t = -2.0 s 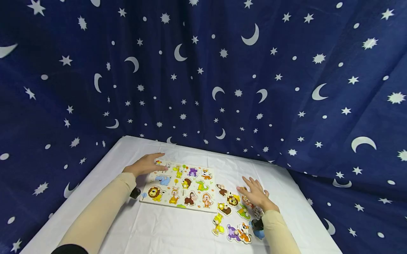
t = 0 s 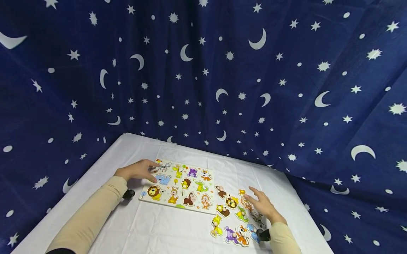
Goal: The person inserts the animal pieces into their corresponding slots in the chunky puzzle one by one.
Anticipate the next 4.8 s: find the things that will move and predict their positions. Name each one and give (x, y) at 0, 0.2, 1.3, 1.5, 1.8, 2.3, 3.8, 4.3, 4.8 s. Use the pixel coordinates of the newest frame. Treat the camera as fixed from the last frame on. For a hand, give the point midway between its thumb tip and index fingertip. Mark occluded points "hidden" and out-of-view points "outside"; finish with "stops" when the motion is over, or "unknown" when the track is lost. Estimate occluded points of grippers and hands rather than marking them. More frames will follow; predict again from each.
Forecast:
left hand: (162, 175) (160, 178) (157, 182) stops
right hand: (253, 193) (252, 194) (259, 206) (261, 210) (263, 213) (263, 217) (266, 220) (268, 218) (261, 211)

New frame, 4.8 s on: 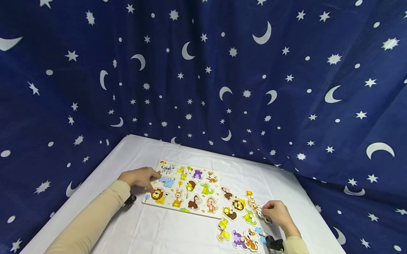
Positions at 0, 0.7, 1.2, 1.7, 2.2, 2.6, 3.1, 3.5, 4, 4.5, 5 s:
wooden animal puzzle board: (186, 188) (186, 189) (185, 191) (185, 194) stops
zebra puzzle piece: (264, 214) (253, 205) (246, 198) (241, 198) (234, 193) (229, 191) (222, 189) (214, 187) (198, 183) (185, 182) (173, 177)
left hand: (160, 187) (159, 190) (159, 192) (158, 194) (158, 196) (157, 199) (156, 203) stops
right hand: (269, 214) (257, 204) (251, 199) (246, 198) (239, 194) (234, 192) (227, 190) (219, 189) (203, 184) (190, 182) (180, 179)

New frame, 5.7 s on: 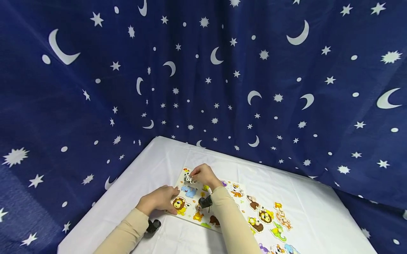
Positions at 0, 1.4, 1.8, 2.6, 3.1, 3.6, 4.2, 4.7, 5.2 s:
right hand: (195, 180) (193, 180) (194, 179) (215, 176) (229, 183) (243, 197) (255, 214) (264, 211) (263, 206)

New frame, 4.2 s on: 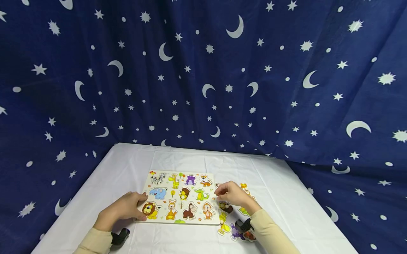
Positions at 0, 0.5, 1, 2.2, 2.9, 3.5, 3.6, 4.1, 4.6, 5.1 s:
brown gorilla puzzle piece: (221, 189) (221, 189) (221, 189) (221, 189) (222, 189) (219, 187) (219, 188) (215, 188) (210, 189) (207, 190)
right hand: (221, 199) (229, 195) (228, 191) (225, 191) (226, 189) (223, 187) (223, 187) (220, 188) (215, 189) (212, 191)

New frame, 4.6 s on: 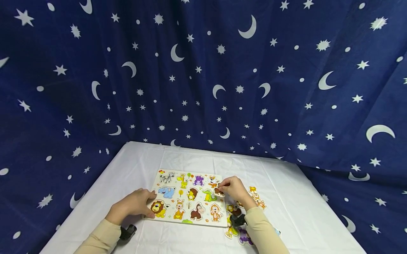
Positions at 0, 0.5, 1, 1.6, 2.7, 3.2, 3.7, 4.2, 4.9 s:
brown gorilla puzzle piece: (218, 190) (215, 192) (211, 194) (205, 197) hidden (196, 211) stops
right hand: (223, 190) (220, 192) (215, 195) (210, 198) unknown

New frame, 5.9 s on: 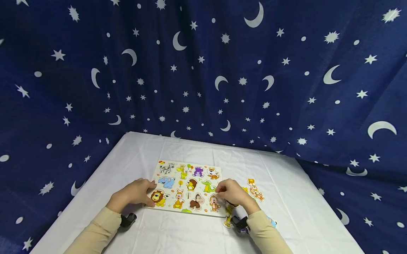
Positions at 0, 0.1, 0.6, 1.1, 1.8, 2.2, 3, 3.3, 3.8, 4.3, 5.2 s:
brown and yellow hedgehog puzzle piece: (234, 201) (234, 201) (234, 201) (232, 200) (232, 200) (233, 198) (232, 197) (230, 195) (226, 195) (224, 193) (216, 188)
right hand: (221, 197) (224, 198) (234, 200) (236, 202) (237, 201) (238, 200) (237, 197) (235, 196) (231, 195) (228, 192) (219, 187)

